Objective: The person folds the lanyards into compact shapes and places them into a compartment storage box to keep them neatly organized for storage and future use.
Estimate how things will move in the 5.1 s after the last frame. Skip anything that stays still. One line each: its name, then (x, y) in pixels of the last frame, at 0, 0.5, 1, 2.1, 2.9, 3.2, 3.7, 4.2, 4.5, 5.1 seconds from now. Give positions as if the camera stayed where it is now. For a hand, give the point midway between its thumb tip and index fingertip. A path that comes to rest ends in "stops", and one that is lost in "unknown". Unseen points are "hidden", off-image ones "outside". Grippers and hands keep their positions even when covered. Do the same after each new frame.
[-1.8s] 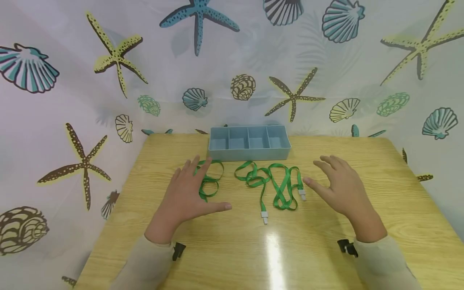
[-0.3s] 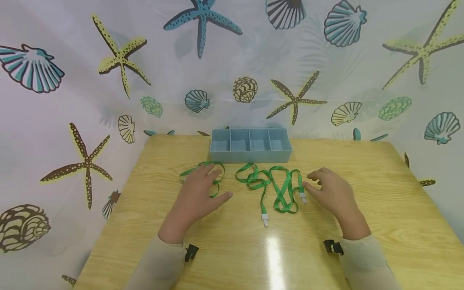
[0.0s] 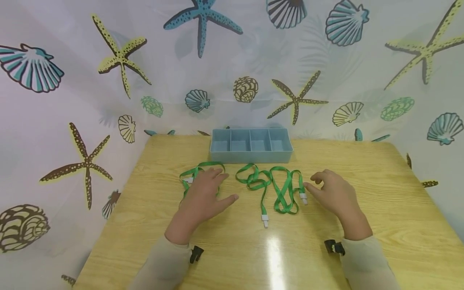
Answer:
left hand: (234, 184) (251, 181) (264, 175) (262, 170) (285, 181) (287, 185) (283, 184) (282, 183) (281, 182) (276, 185)
right hand: (304, 181) (304, 185) (302, 190) (305, 195) (283, 190) (288, 191) (291, 187) stops

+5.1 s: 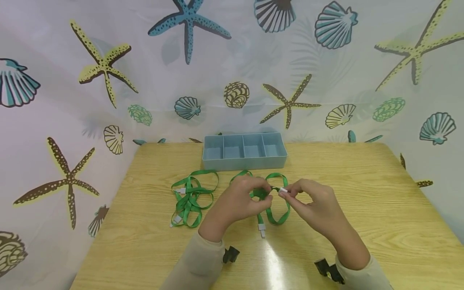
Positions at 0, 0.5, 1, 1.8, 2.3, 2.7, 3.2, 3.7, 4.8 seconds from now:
green lanyard with white clip: (278, 197) (277, 198) (276, 195) (274, 183) (272, 179) (271, 174) (270, 170) (269, 166) (254, 157)
left hand: (271, 193) (272, 191) (269, 188) (258, 180) (253, 179) (248, 180) (243, 174) (238, 166) (224, 152)
right hand: (286, 196) (282, 198) (290, 193) (308, 185) (315, 179) (321, 172) (331, 172) (340, 178) (330, 175)

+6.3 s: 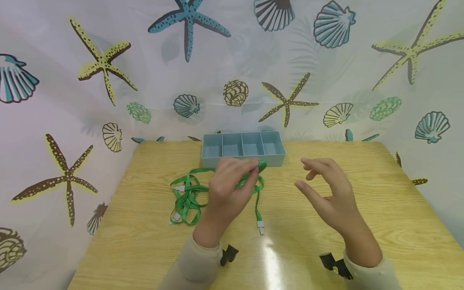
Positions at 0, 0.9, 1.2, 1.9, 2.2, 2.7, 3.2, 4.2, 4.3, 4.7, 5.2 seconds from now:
green lanyard with white clip: (261, 167) (281, 181) (282, 193) (283, 193) (288, 190) (290, 191) (281, 191) (283, 197) (281, 197) (273, 202) (277, 200)
left hand: (260, 166) (279, 179) (281, 180) (284, 185) (285, 186) (286, 189) (279, 184) (282, 185) (280, 184) (273, 177) (277, 181)
right hand: (298, 172) (280, 183) (278, 183) (275, 188) (277, 196) (278, 198) (273, 199) (269, 208) (269, 210) (268, 211) (268, 215)

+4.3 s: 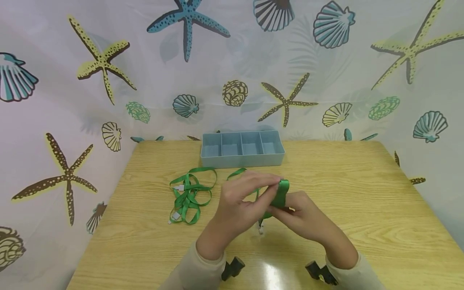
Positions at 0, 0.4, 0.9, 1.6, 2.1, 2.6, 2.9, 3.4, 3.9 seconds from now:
green lanyard with white clip: (280, 196) (271, 201) (275, 199) (270, 197) (267, 196) (270, 192) (277, 192) (285, 190) (292, 186)
left hand: (279, 183) (271, 176) (275, 180) (269, 174) (255, 166) (260, 169) (261, 175) (267, 184) (277, 187)
right hand: (268, 209) (266, 210) (267, 214) (266, 209) (264, 206) (269, 204) (272, 199) (279, 189) (287, 185)

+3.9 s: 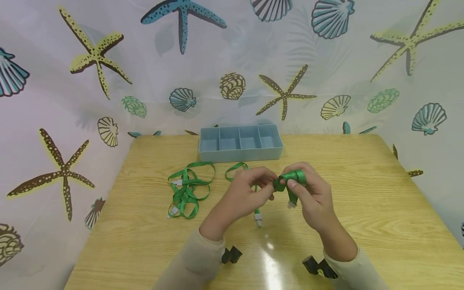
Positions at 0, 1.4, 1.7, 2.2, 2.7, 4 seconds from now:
green lanyard with white clip: (290, 180) (293, 178) (292, 178) (289, 179) (287, 181) (269, 180)
left hand: (275, 182) (290, 192) (290, 194) (293, 195) (293, 195) (266, 172)
right hand: (285, 179) (286, 179) (285, 181) (284, 184) (282, 184) (277, 185)

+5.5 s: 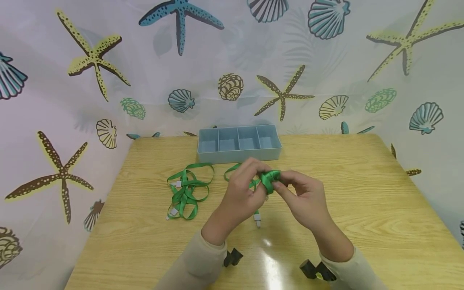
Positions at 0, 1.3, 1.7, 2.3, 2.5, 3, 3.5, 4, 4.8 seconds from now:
green lanyard with white clip: (270, 180) (279, 174) (284, 169) (281, 167) (284, 168) (281, 169) (283, 156) (278, 133) (275, 123)
left hand: (268, 174) (273, 171) (247, 164) (221, 149) (222, 143) (219, 136) stops
right hand: (272, 180) (284, 170) (289, 168) (285, 166) (289, 167) (287, 168) (289, 158) (285, 133) (278, 126)

